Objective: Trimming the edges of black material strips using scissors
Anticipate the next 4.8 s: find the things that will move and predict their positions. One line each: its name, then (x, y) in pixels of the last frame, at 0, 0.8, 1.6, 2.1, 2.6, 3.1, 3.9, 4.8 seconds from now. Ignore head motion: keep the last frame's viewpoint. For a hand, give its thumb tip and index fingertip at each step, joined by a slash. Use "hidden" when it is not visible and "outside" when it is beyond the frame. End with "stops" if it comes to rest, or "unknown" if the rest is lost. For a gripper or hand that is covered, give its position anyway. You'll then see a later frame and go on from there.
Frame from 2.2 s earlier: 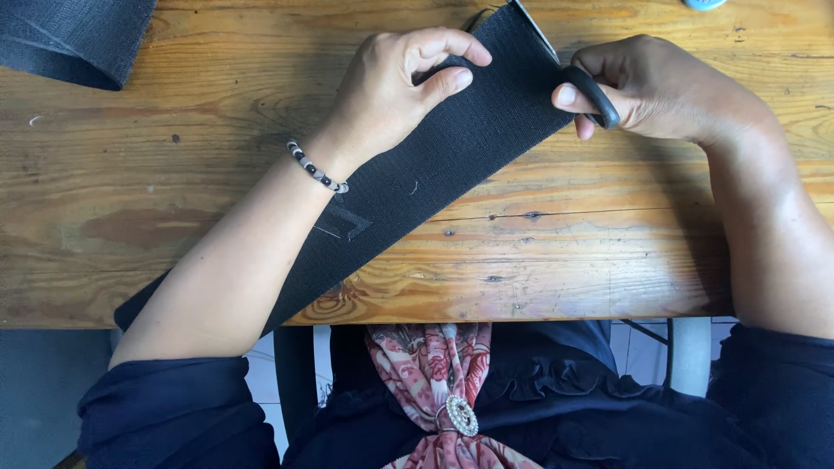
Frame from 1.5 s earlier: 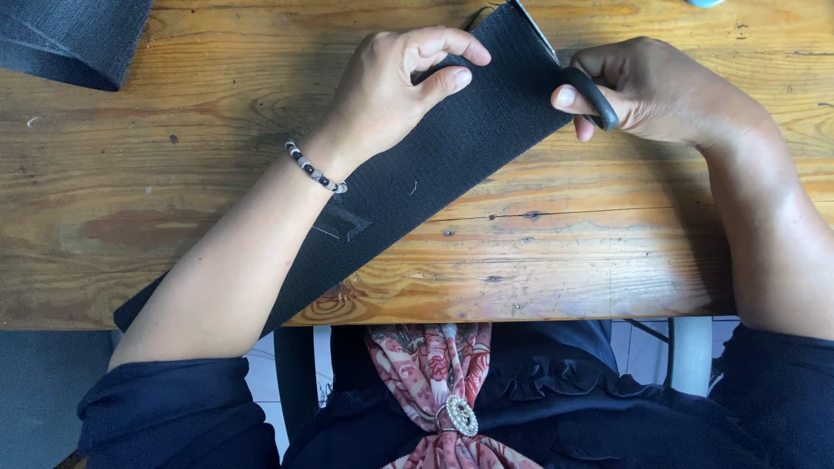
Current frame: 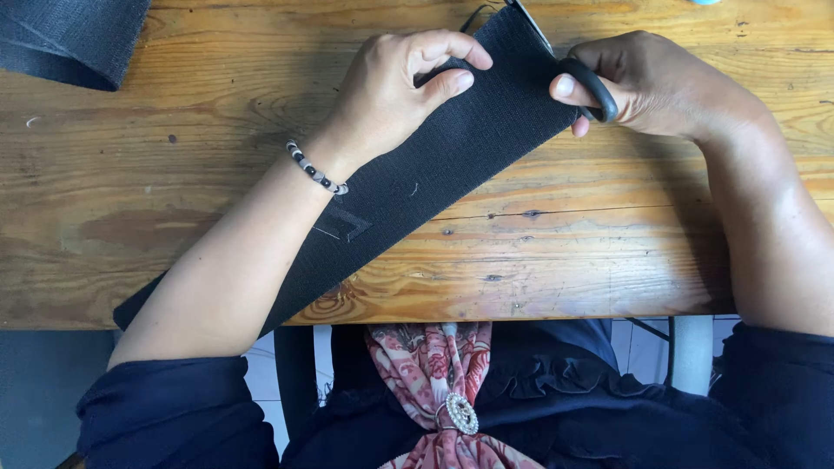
black-handled scissors: (560, 61) (618, 51) (583, 38) (582, 38) (612, 71) (640, 69) (617, 115) (596, 120)
left hand: (466, 79)/(488, 65) (471, 79)/(481, 63) (477, 76)/(478, 8) (471, 71)/(442, 77) (469, 76)/(445, 73) (473, 80)/(455, 65) (458, 62)/(442, 64) (457, 54)/(434, 65)
right hand: (551, 90)/(582, 119) (608, 91)/(627, 92) (559, 96)/(592, 44) (558, 91)/(592, 40) (610, 115)/(604, 107) (637, 107)/(631, 113) (635, 172)/(618, 148) (594, 153)/(593, 160)

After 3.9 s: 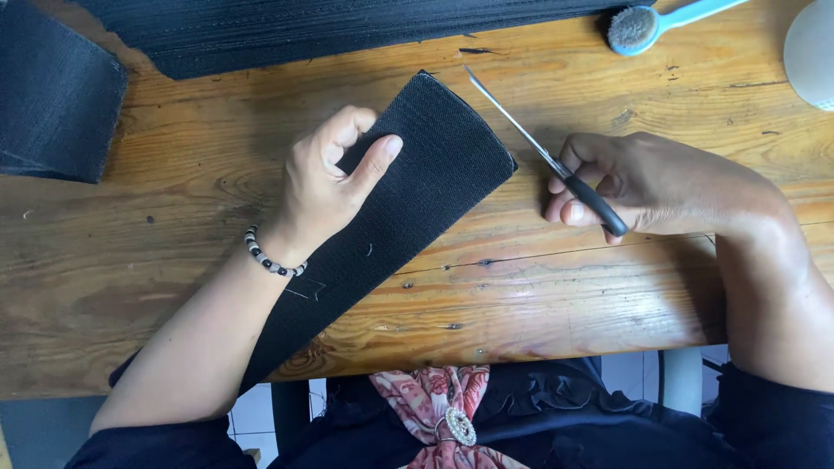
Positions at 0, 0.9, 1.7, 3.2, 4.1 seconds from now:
black-handled scissors: (558, 167) (539, 172) (542, 170) (525, 158) (537, 149)
right hand: (578, 221)/(563, 197) (538, 205)/(542, 207) (545, 213)/(552, 207) (533, 203)/(531, 192) (546, 183)/(541, 187)

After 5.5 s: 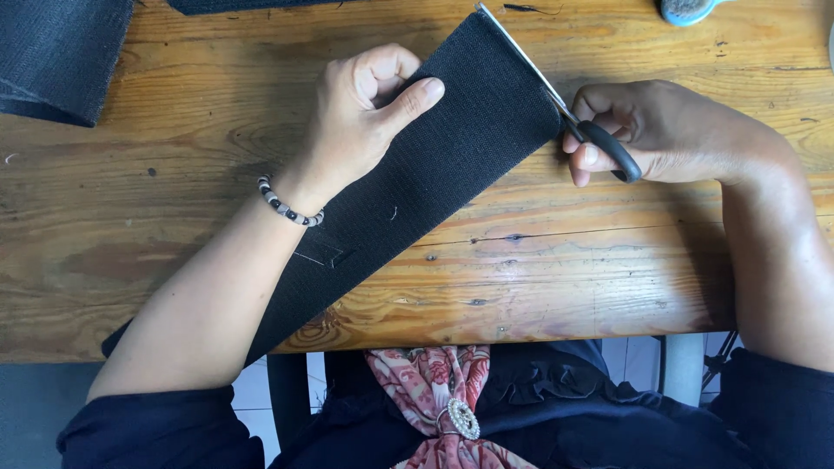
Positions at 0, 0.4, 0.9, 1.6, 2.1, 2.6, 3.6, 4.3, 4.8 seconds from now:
right hand: (569, 155)/(573, 154) (558, 158)/(580, 165) (553, 157)/(584, 167) (547, 157)/(589, 165) (575, 153)/(579, 146) (566, 158)/(572, 154) (571, 165)/(599, 165) (556, 163)/(590, 161) (555, 164)/(572, 161)

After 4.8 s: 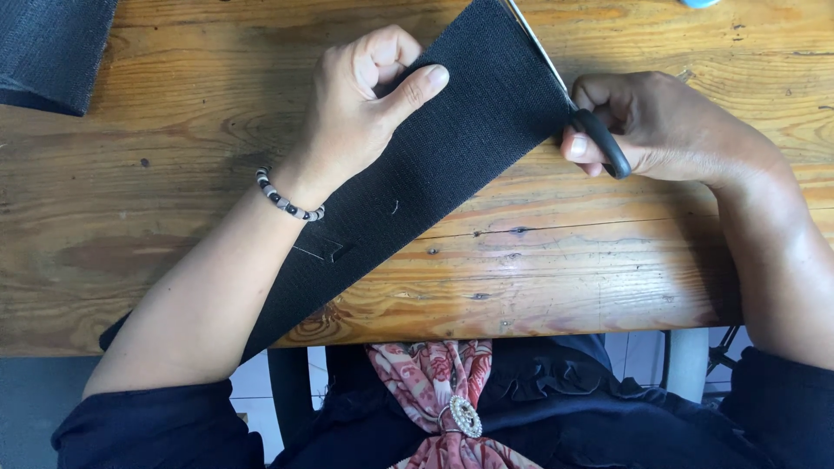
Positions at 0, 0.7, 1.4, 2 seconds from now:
black-handled scissors: (572, 106) (591, 91) (580, 109) (577, 110)
right hand: (562, 155)/(580, 151) (574, 133)/(588, 124) (572, 162)/(589, 140) (567, 159)/(596, 149)

